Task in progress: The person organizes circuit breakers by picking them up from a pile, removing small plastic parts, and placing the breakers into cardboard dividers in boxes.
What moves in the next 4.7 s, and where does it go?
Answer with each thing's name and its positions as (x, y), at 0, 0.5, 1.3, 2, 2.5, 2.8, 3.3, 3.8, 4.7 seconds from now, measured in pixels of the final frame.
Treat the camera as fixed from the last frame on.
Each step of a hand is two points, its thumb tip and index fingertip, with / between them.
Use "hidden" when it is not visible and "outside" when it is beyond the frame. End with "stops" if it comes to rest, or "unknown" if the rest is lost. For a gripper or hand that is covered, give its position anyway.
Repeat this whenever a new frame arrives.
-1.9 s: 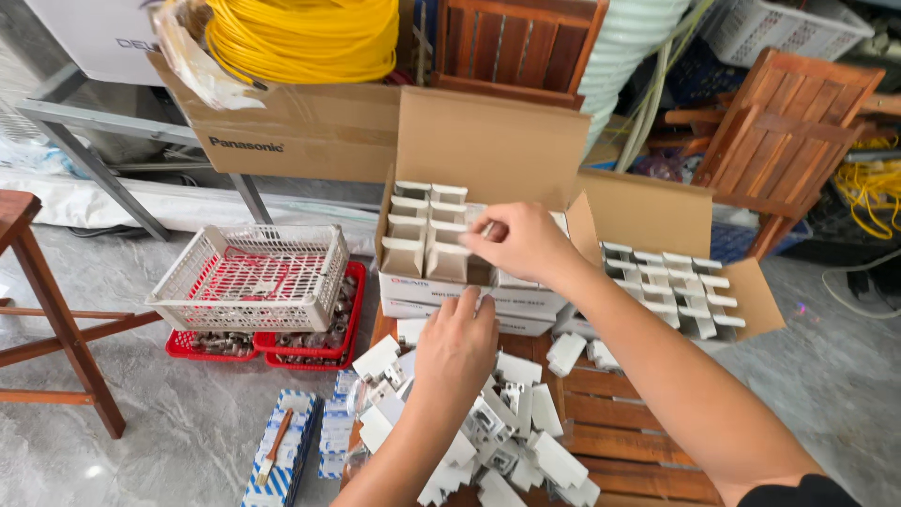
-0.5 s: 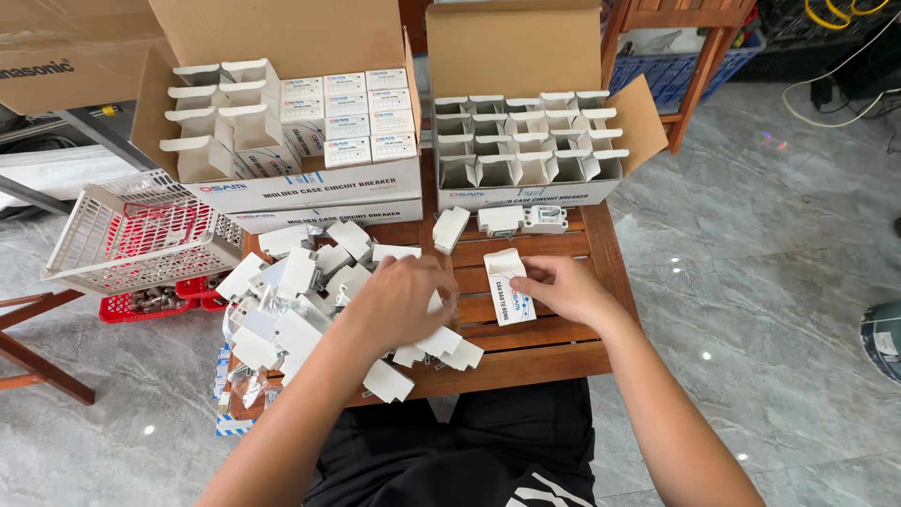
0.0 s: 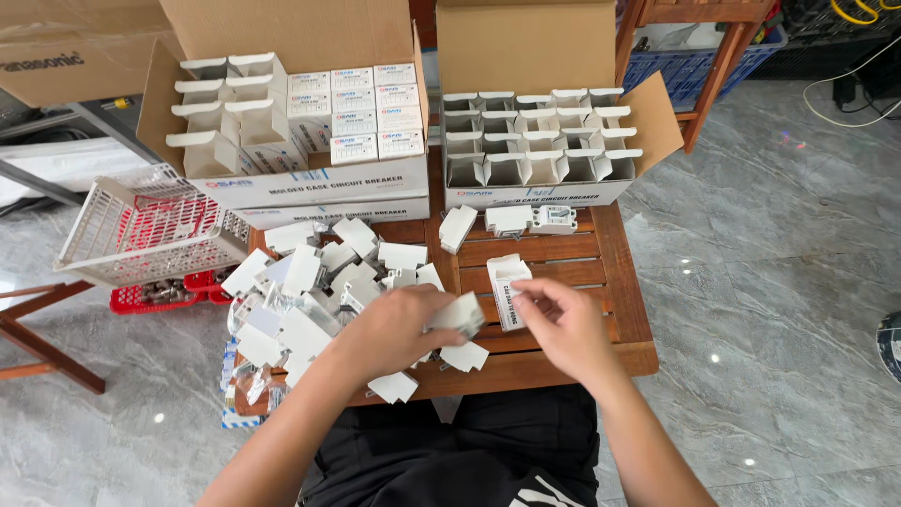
small white printed carton: (510, 293) (441, 309) stops
white circuit breaker: (458, 315) (478, 285) (476, 281) (481, 279) (481, 298) (481, 284) (463, 276) (469, 285) (472, 279)
left hand: (462, 339)/(450, 316) (469, 274)/(475, 272) (474, 309)/(468, 252) (488, 342)/(452, 224) (474, 293)/(476, 270) (484, 326)/(467, 247) (448, 268)/(465, 249) (476, 308)/(469, 257) (479, 315)/(466, 251)
right hand: (519, 303)/(513, 288) (479, 320)/(484, 270) (473, 318)/(480, 255) (490, 307)/(492, 246) (476, 326)/(483, 273) (508, 294)/(482, 265) (475, 305)/(485, 249) (498, 306)/(487, 257) (493, 301)/(488, 260)

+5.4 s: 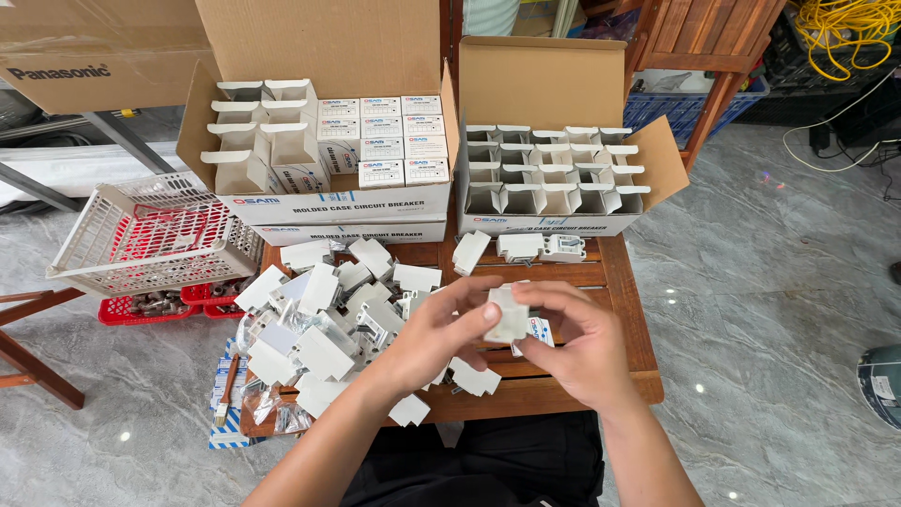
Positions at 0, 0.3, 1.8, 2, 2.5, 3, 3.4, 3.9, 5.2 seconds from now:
small white printed carton: (535, 332) (535, 332) (535, 332) (535, 332) (535, 332) (541, 318) (538, 326) (541, 341) (547, 306)
white circuit breaker: (507, 314) (503, 298) (511, 331) (512, 334) (533, 304) (570, 304) (578, 304) (566, 306) (608, 311)
left hand: (502, 309)/(503, 283) (503, 335)/(502, 262) (491, 284)/(524, 294) (490, 291)/(522, 299) (516, 289)/(523, 273) (533, 329)/(511, 297) (541, 343)/(506, 304) (575, 307)/(543, 295) (538, 343)/(535, 298)
right hand: (513, 340)/(516, 295) (526, 337)/(529, 284) (500, 353)/(511, 320) (505, 355)/(513, 345) (523, 334)/(544, 302) (562, 325)/(578, 292) (582, 328)/(592, 290) (554, 327)/(577, 299) (637, 322)/(589, 270)

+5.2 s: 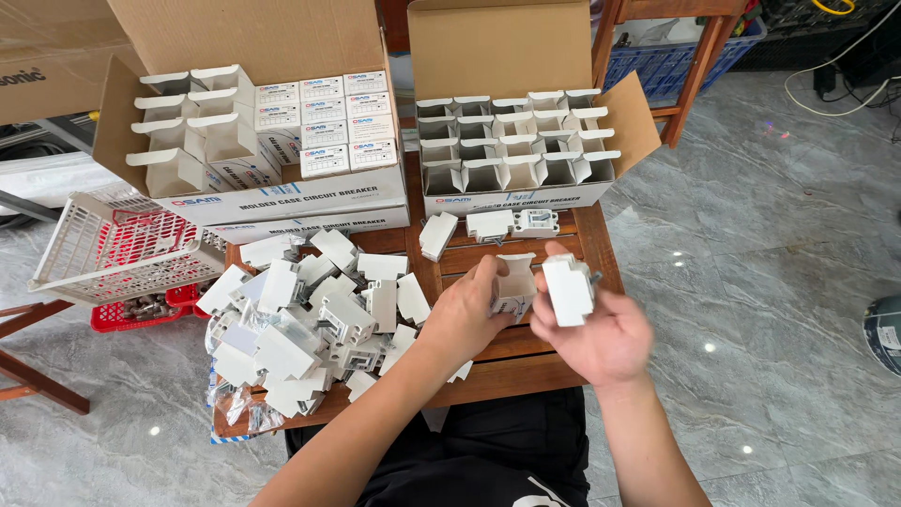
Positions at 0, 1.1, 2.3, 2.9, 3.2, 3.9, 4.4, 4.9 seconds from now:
small white printed carton: (514, 286) (507, 288) (488, 305) stops
white circuit breaker: (569, 289) (540, 297) (496, 305) stops
small clear plastic bag: hidden hidden hidden (369, 242) (454, 308) (450, 375) (456, 364) hidden
left hand: (507, 324)/(501, 278) (502, 329)/(497, 285) (286, 250)/(294, 239) (349, 234)/(353, 243) (441, 338)/(435, 338) (452, 352)/(457, 324) (450, 346)/(461, 326) (459, 333)/(461, 317)
right hand: (598, 298)/(549, 246) (532, 317)/(532, 279) (499, 318)/(497, 311) (474, 335)/(462, 327) (469, 309)/(457, 298) (461, 346)/(460, 332) (473, 347)/(470, 336) (476, 336)/(476, 319)

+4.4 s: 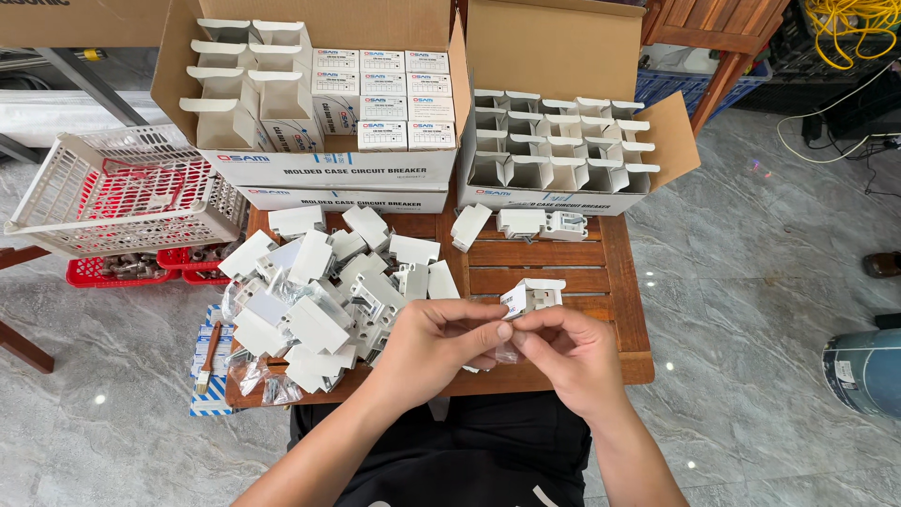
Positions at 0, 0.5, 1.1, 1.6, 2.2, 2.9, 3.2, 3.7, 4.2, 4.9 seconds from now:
small white printed carton: (534, 299) (534, 299) (540, 298) (536, 291) (540, 294) (537, 300) (539, 302) (528, 291) (323, 94) (326, 101)
small metal screws: (511, 328) (513, 313) (551, 305) hidden hidden hidden hidden hidden hidden hidden
left hand: (507, 332)/(512, 314) (514, 321)/(513, 306) (521, 308)/(519, 289) (510, 307)/(512, 285) (525, 311)/(524, 309) (520, 307)/(535, 300) (517, 307)/(529, 302) (510, 301)/(512, 294) (291, 153)/(297, 151) (304, 173)/(300, 147)
right hand: (517, 337)/(517, 326) (518, 326)/(520, 310) (567, 319)/(565, 309) (533, 302)/(537, 300) (553, 307)/(573, 260) (544, 311)/(543, 302) (547, 310)/(543, 302) (539, 308)/(535, 284) (334, 98)/(318, 40) (328, 127)/(326, 95)

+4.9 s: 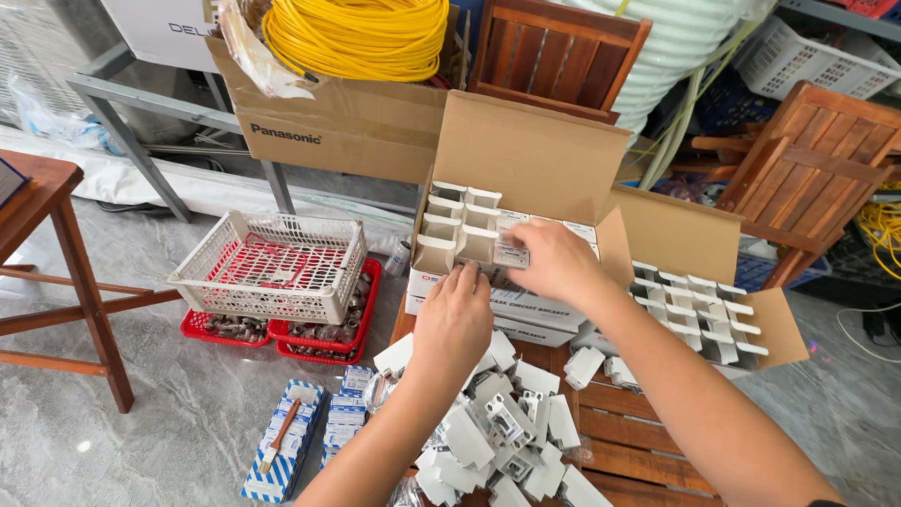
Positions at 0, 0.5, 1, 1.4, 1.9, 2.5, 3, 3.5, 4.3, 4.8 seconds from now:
small white printed carton: (512, 252) (514, 277) stops
small white printed carton: (476, 246) (515, 242) (669, 447) (818, 488) stops
white circuit breaker: hidden hidden (476, 439) (546, 436) (658, 432) (649, 421) (658, 427) (659, 424) (666, 434) (662, 426)
left hand: (480, 301)/(480, 280) (488, 359)/(486, 351) (500, 474)/(469, 396) (567, 451)/(529, 407) (655, 407)/(638, 441) (662, 426)/(627, 405) (673, 461)/(640, 415) (680, 461)/(652, 401) (658, 455)/(675, 415) (668, 434)/(646, 397)
right hand: (512, 272)/(511, 248) (551, 217)/(539, 217) (662, 408)/(643, 400) (674, 419)/(652, 400) (666, 452)/(643, 415) (687, 442)/(659, 394) (665, 448)/(655, 398) (699, 441)/(656, 398) (695, 454)/(648, 406) (645, 474)/(665, 392)

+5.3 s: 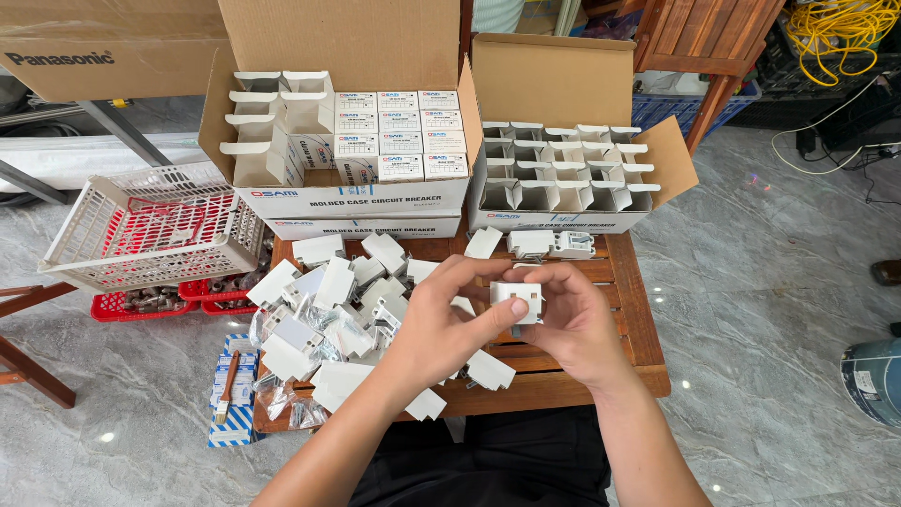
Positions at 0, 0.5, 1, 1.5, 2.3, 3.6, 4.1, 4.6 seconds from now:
white circuit breaker: (517, 303) (513, 307) (503, 299) (505, 297) (509, 301) (508, 297) (497, 282) (533, 273)
left hand: (519, 302)/(507, 270) (508, 301)/(510, 289) (499, 290)/(482, 272) (514, 312)/(492, 284) (486, 288)/(487, 254) (482, 285)/(509, 290) (470, 279)/(511, 277) (519, 269)/(524, 244)
right hand: (505, 332)/(525, 276) (513, 329)/(518, 274) (497, 334)/(517, 285) (498, 321)/(505, 274) (513, 317)/(522, 281) (495, 310)/(498, 262) (483, 319)/(504, 275) (521, 305)/(545, 259)

